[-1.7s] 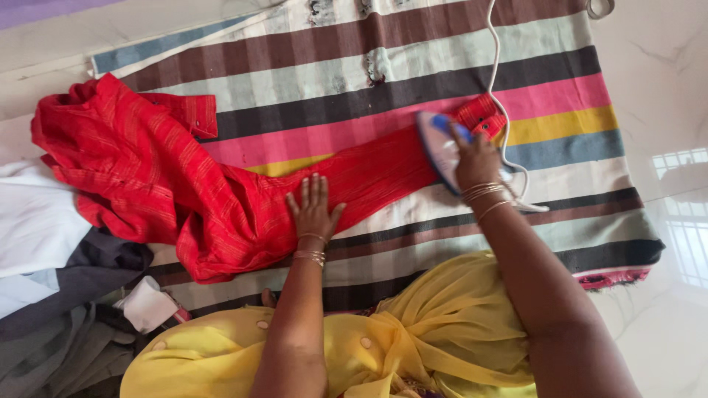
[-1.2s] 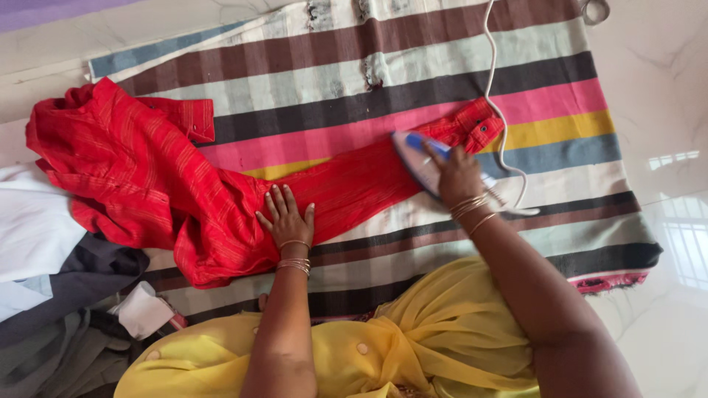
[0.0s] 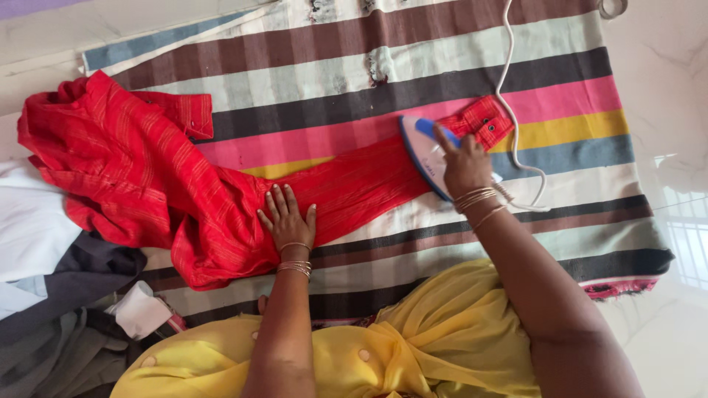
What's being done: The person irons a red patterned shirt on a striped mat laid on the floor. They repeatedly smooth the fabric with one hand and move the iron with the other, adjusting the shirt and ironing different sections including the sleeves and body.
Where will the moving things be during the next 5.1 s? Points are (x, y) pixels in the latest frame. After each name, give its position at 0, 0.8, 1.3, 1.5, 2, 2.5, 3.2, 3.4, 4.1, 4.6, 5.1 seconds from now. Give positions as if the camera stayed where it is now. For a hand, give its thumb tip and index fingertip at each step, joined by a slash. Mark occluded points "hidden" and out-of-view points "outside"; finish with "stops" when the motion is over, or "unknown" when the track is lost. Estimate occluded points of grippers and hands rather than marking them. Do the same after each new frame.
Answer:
red patterned shirt: (206, 190) (191, 191) (194, 189) (198, 188) (193, 187) (201, 195) (206, 199) (206, 198) stops
blue and white iron: (438, 157) (431, 156) (447, 146) (401, 186) (407, 171) (435, 168) (325, 225) (321, 220) (379, 203) (425, 180) (451, 168)
left hand: (313, 205)/(284, 185) (308, 204)/(279, 184) (314, 202)/(285, 182) (315, 203)/(286, 182) (313, 200)/(283, 180) (258, 252)/(254, 218) (263, 257)/(261, 212) (264, 255)/(261, 209) (265, 243)/(261, 209) (252, 262)/(254, 212) (248, 250)/(253, 211)
right hand: (456, 157)/(441, 123) (440, 155)/(427, 125) (454, 147)/(444, 112) (422, 191)/(397, 162) (419, 168)/(405, 135) (447, 168)/(430, 137) (336, 231)/(300, 210) (329, 229)/(293, 206) (398, 204)/(364, 180) (436, 180)/(419, 149) (462, 172)/(447, 139)

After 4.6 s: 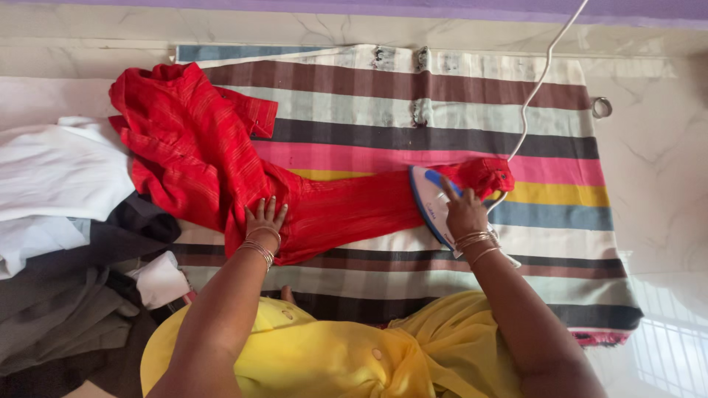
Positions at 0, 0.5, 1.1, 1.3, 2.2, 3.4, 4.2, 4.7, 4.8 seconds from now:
red patterned shirt: (243, 177) (246, 177) (246, 171) (247, 171) (269, 165) (262, 170) (266, 168) (259, 162) (261, 160)
blue and white iron: (441, 203) (463, 199) (463, 200) (522, 196) (540, 192) (494, 176) (604, 183) (585, 189) (586, 189)
left hand: (269, 247)/(284, 203) (268, 236)/(283, 203) (263, 233)/(282, 201) (268, 233)/(283, 200) (397, 214)/(390, 184) (368, 204)/(353, 180) stops
right hand: (450, 206)/(442, 176) (472, 205)/(464, 174) (474, 204)/(466, 175) (529, 205)/(536, 173) (546, 196)/(562, 165) (505, 181)/(505, 149) (584, 202)/(610, 191) (569, 200)/(585, 190) (578, 196)/(587, 190)

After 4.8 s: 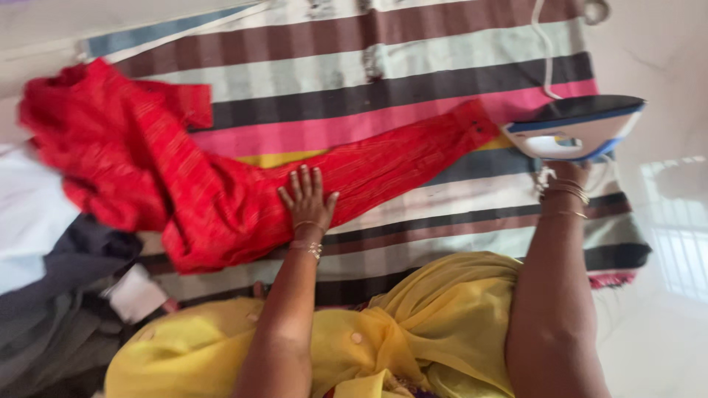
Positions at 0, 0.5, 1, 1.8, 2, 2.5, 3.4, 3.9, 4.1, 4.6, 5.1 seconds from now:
red patterned shirt: (199, 177) (184, 190) (203, 184) (315, 266) (331, 269) (320, 240) (247, 236) (241, 226) (209, 227) (197, 259) (186, 247)
blue and white iron: (573, 127) (556, 126) stops
left hand: (337, 193)/(314, 167) (255, 236)/(239, 211) (216, 235)/(198, 238) outside/(403, 392) outside/(403, 396) (278, 287)/(277, 270) (98, 262)/(90, 268) (78, 288)/(63, 285) (23, 302)/outside outside outside
right hand: (564, 138)/(574, 127) (458, 190)/(476, 163) (395, 237)/(391, 219) (413, 256)/(414, 228) (406, 224)/(418, 202) (426, 217)/(422, 196) (336, 318)/(311, 304) (329, 244)/(328, 209) (315, 266)/(315, 236) (468, 142)/(466, 143) (394, 281)/(395, 281)

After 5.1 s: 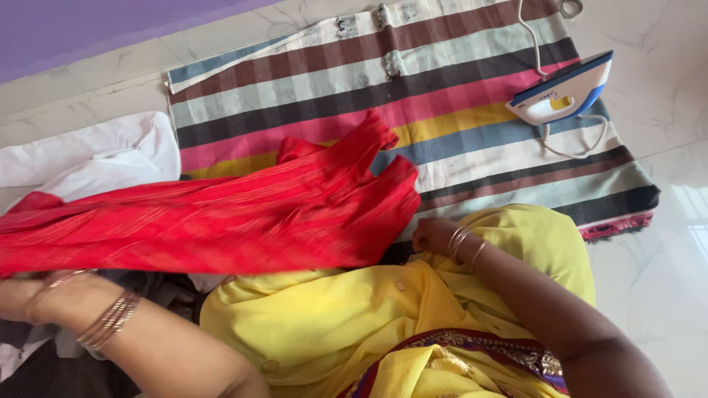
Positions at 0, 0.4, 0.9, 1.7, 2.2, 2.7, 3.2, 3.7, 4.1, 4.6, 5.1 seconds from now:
red patterned shirt: (238, 216) (252, 210) (283, 195) (255, 194) (246, 188) (247, 179) (241, 186) (247, 183) (241, 185) stops
blue and white iron: (562, 93) (562, 93) (562, 93) (562, 93) (562, 93) (562, 93) (562, 93) (545, 97) (537, 75) (433, 105) (417, 116)
left hand: outside/(2, 234) (59, 210)/(48, 216) (373, 239)/(361, 203) (146, 191)/(110, 174) (405, 181)/(394, 152) (352, 95)/(354, 93) (419, 180)/(411, 177) (437, 174)/(422, 136) (418, 170)/(402, 117) (413, 170)/(398, 118) (401, 150)/(393, 113)
right hand: (419, 248)/(420, 248) (379, 182)/(376, 175) (414, 93)/(405, 79) (461, 144)/(448, 129) (423, 156)/(410, 158) (454, 130)/(449, 125) (613, 131)/(627, 122) (553, 124)/(576, 110) (542, 92)/(560, 86) (438, 107)/(453, 87) (418, 118)/(431, 94)

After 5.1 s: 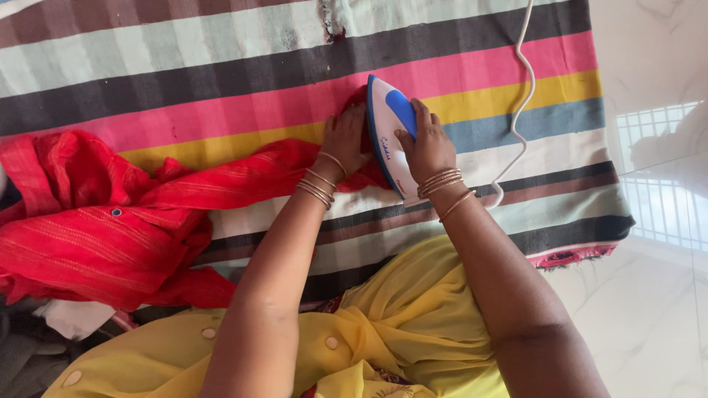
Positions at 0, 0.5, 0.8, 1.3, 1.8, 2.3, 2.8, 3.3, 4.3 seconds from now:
blue and white iron: (398, 137) (390, 137) (384, 133) (383, 138) (382, 145) (394, 151) (398, 139) (385, 127) (376, 110)
left hand: (370, 155)/(361, 105) (350, 123)/(348, 77) (353, 125)/(346, 78) (356, 173)/(342, 137) stops
right hand: (398, 132)/(417, 99) (398, 153)/(406, 105) (393, 141)/(396, 96) (394, 144)/(393, 98) (393, 150)/(393, 106) (404, 159)/(404, 114) (408, 147)/(409, 102) (391, 131)/(395, 86) (384, 110)/(386, 62)

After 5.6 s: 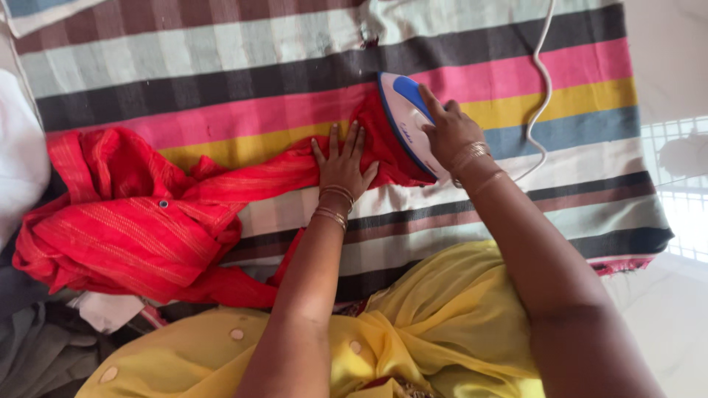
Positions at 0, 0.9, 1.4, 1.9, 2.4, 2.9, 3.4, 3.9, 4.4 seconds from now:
red patterned shirt: (179, 212) (181, 215) (174, 217) (177, 217) (172, 215) (176, 214) (182, 198) (195, 228) (191, 229)
blue and white iron: (414, 125) (434, 124) (547, 100) (570, 77) (559, 83) (554, 114) (575, 114) stops
left hand: (376, 164)/(361, 129) (376, 162)/(358, 127) (374, 163)/(355, 128) (371, 162)/(353, 128) (369, 163)/(351, 130) (365, 170)/(350, 133) (357, 178)/(342, 141) (346, 190)/(351, 175) (359, 265)/(350, 254)
right hand: (425, 130)/(424, 83) (440, 131)/(438, 86) (554, 103)/(579, 56) (571, 90)/(603, 57) (536, 124)/(568, 91) (522, 136)/(547, 113) (425, 156)/(430, 138) (433, 163)/(436, 154) (386, 218)/(383, 205)

